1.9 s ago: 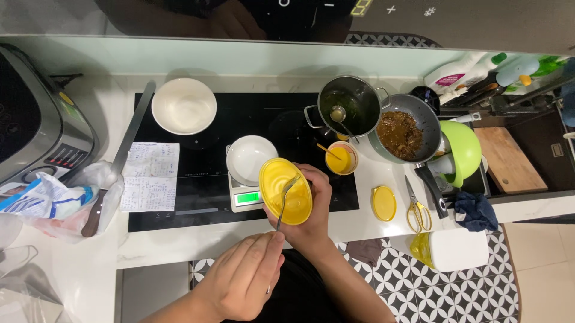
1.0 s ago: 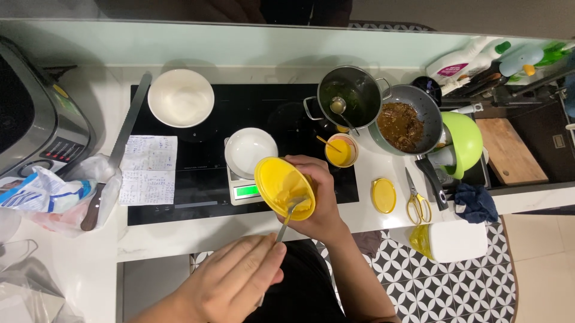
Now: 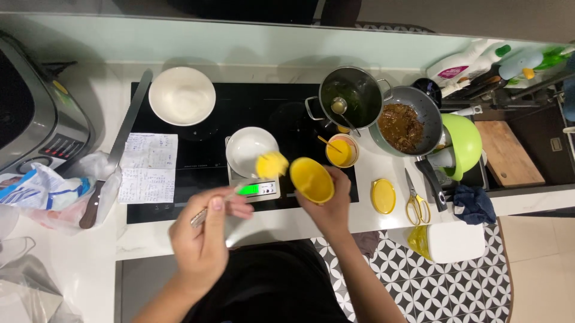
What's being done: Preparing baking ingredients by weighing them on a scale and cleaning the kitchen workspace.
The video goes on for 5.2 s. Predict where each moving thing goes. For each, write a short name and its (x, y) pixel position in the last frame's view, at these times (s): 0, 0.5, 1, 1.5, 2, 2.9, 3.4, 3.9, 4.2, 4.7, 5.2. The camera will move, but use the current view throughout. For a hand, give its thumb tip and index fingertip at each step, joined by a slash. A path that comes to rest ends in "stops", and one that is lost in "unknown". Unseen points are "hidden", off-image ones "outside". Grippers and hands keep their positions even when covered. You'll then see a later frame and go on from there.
metal spoon: (235, 190) (246, 164) (247, 163) (246, 164) (244, 163) (235, 158) (231, 160) (239, 166) (222, 152) (246, 159) (294, 199)
left hand: (220, 201)/(234, 192) (238, 187)/(244, 170) (243, 185)/(244, 169) (244, 182)/(246, 167) (244, 178)/(244, 169) (231, 160)/(235, 158) (217, 160)/(229, 160) (229, 170)/(234, 161) (213, 161)/(216, 155) (229, 170)/(237, 164) (287, 231)/(292, 211)
right hand: (298, 193)/(326, 171) (305, 200)/(332, 178) (255, 177)/(255, 150) (255, 175)/(256, 147) (254, 175)/(254, 147) (249, 182)/(250, 157) (251, 183)/(245, 154) (264, 173)/(255, 149) (298, 181)/(318, 154) (307, 190)/(333, 174) (300, 196)/(329, 173)

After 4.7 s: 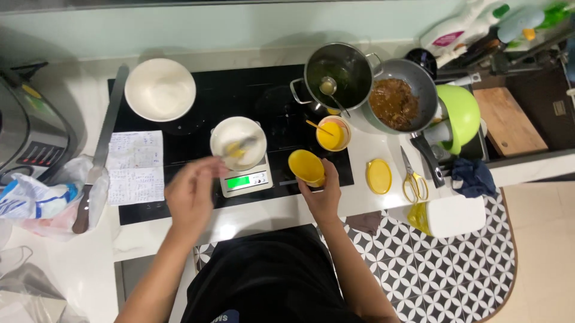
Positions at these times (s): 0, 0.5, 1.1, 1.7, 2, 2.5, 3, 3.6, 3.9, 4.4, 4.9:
yellow oval butter tub: (306, 168) (291, 174) (311, 171) (305, 162) (305, 162) (305, 162) (308, 160) (298, 158) (299, 157) (293, 164) (290, 163)
metal spoon: (228, 155) (279, 194) (213, 159) (215, 159) (210, 162) (211, 148) (216, 153) (285, 176) (298, 179) (286, 180) (283, 175)
left hand: (211, 169)/(220, 162) (275, 227)/(278, 207) (197, 159)/(211, 160) (205, 159)/(212, 157) (193, 163)/(205, 163) (206, 160)/(208, 153) (204, 162)/(207, 157) (276, 207)/(274, 192) (291, 221)/(294, 197) (274, 198)/(280, 188) (280, 189)/(285, 182)
right hand: (299, 180)/(324, 161) (289, 189)/(315, 164) (305, 180)/(332, 160) (235, 181)/(229, 153) (241, 176)/(233, 150) (288, 171)/(294, 142) (298, 174)/(327, 148) (286, 165)/(333, 146) (286, 167)/(330, 149) (285, 175)/(318, 149) (278, 182)/(319, 136)

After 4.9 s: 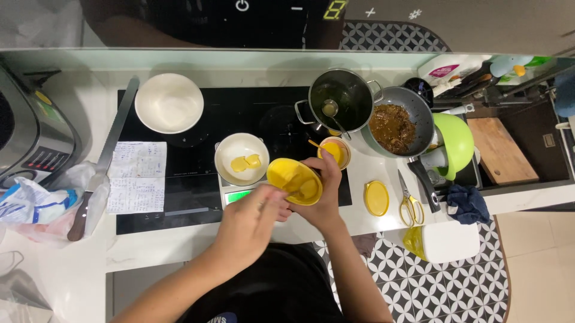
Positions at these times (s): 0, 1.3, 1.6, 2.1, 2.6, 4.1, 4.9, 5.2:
yellow oval butter tub: (295, 181) (304, 187) (309, 190) (309, 190) (309, 190) (301, 175) (292, 179) (300, 180)
metal spoon: (286, 192) (217, 171) (216, 171) (205, 168) (213, 170) (264, 189) (283, 180) (278, 180)
left hand: (282, 206)/(287, 199) (199, 169)/(212, 171) (199, 172)/(210, 172) (177, 166)/(193, 168) (191, 168)/(205, 168) (249, 189)/(252, 187) (281, 180)/(275, 178) (271, 185)/(271, 180)
right hand: (278, 199)/(322, 156) (294, 197)/(320, 174) (271, 196)/(279, 170) (240, 190)/(233, 171) (239, 184)/(232, 159) (295, 191)/(328, 164) (286, 197)/(314, 161) (295, 195)/(326, 165)

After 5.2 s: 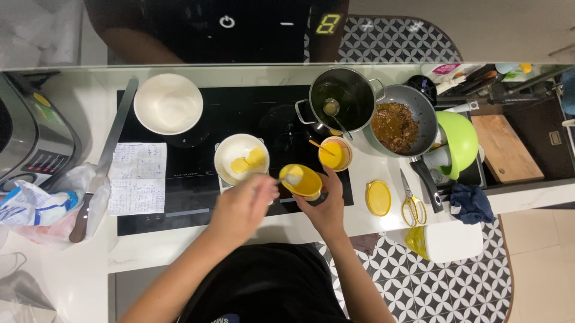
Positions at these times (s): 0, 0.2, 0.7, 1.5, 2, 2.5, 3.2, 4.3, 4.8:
yellow oval butter tub: (301, 181) (307, 190) (312, 195) (309, 192) (323, 203) (376, 161) (368, 158) stops
metal spoon: (279, 181) (235, 172) (216, 175) (228, 170) (310, 199) (364, 157) stops
left hand: (270, 188)/(271, 183) (224, 170)/(229, 171) (195, 173)/(207, 176) (211, 170)/(221, 170) (311, 197)/(308, 198) (330, 218)/(328, 215) (440, 237)/(436, 234) (519, 123)/(512, 101) (541, 164)/(529, 162)
right hand: (296, 196)/(327, 166) (301, 202)/(329, 177) (243, 192)/(238, 167) (300, 202)/(324, 171) (315, 213)/(353, 192) (373, 173)/(407, 151) (508, 253)/(531, 247) outside (514, 129)/(511, 129)

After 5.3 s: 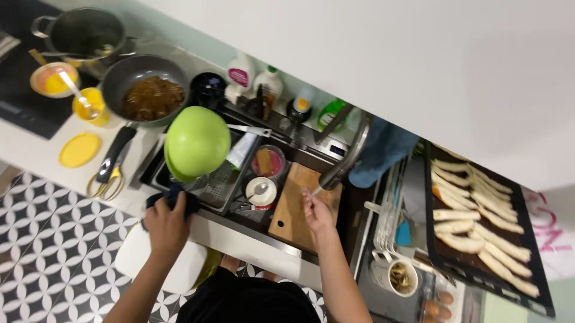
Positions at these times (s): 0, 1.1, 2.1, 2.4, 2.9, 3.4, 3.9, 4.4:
yellow-brown sponge: (264, 161) (266, 158) (273, 150) (276, 147) hidden hidden hidden (285, 173)
left hand: (193, 216)/(183, 195) (268, 167)/(265, 167) (273, 162)/(270, 161) (271, 148)/(267, 145) (310, 191)/(311, 190) (310, 193)/(306, 193) (309, 192)/(308, 189) (283, 166)/(272, 164)
right hand: (311, 192)/(307, 190) (310, 195)/(308, 196) (307, 200)/(301, 193) (305, 197)/(294, 189) (317, 199)/(298, 191) (329, 206)/(312, 195) (327, 207)/(305, 200) (308, 198)/(302, 193)

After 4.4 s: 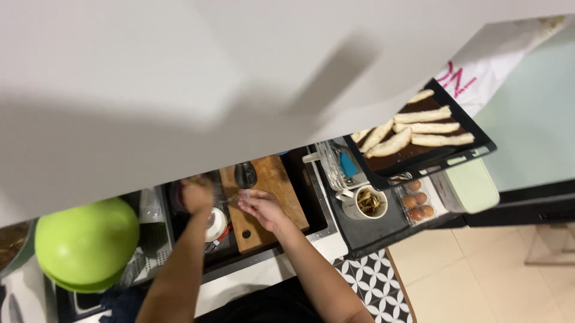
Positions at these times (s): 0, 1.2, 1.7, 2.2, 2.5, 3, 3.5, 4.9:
left hand: (208, 179)/(197, 185) (244, 182)/(250, 186) (243, 180)/(245, 184) (237, 187)/(241, 190) (248, 186)/(252, 192) (238, 185)/(243, 188) (247, 182)/(244, 190) (246, 191)/(245, 196)
right hand: (248, 194)/(240, 193) (259, 192)/(250, 193) (259, 192)/(249, 195) (250, 199)/(245, 197) (255, 188)/(243, 197) (253, 198)/(247, 194) (258, 186)/(242, 194) (248, 203)/(247, 203)

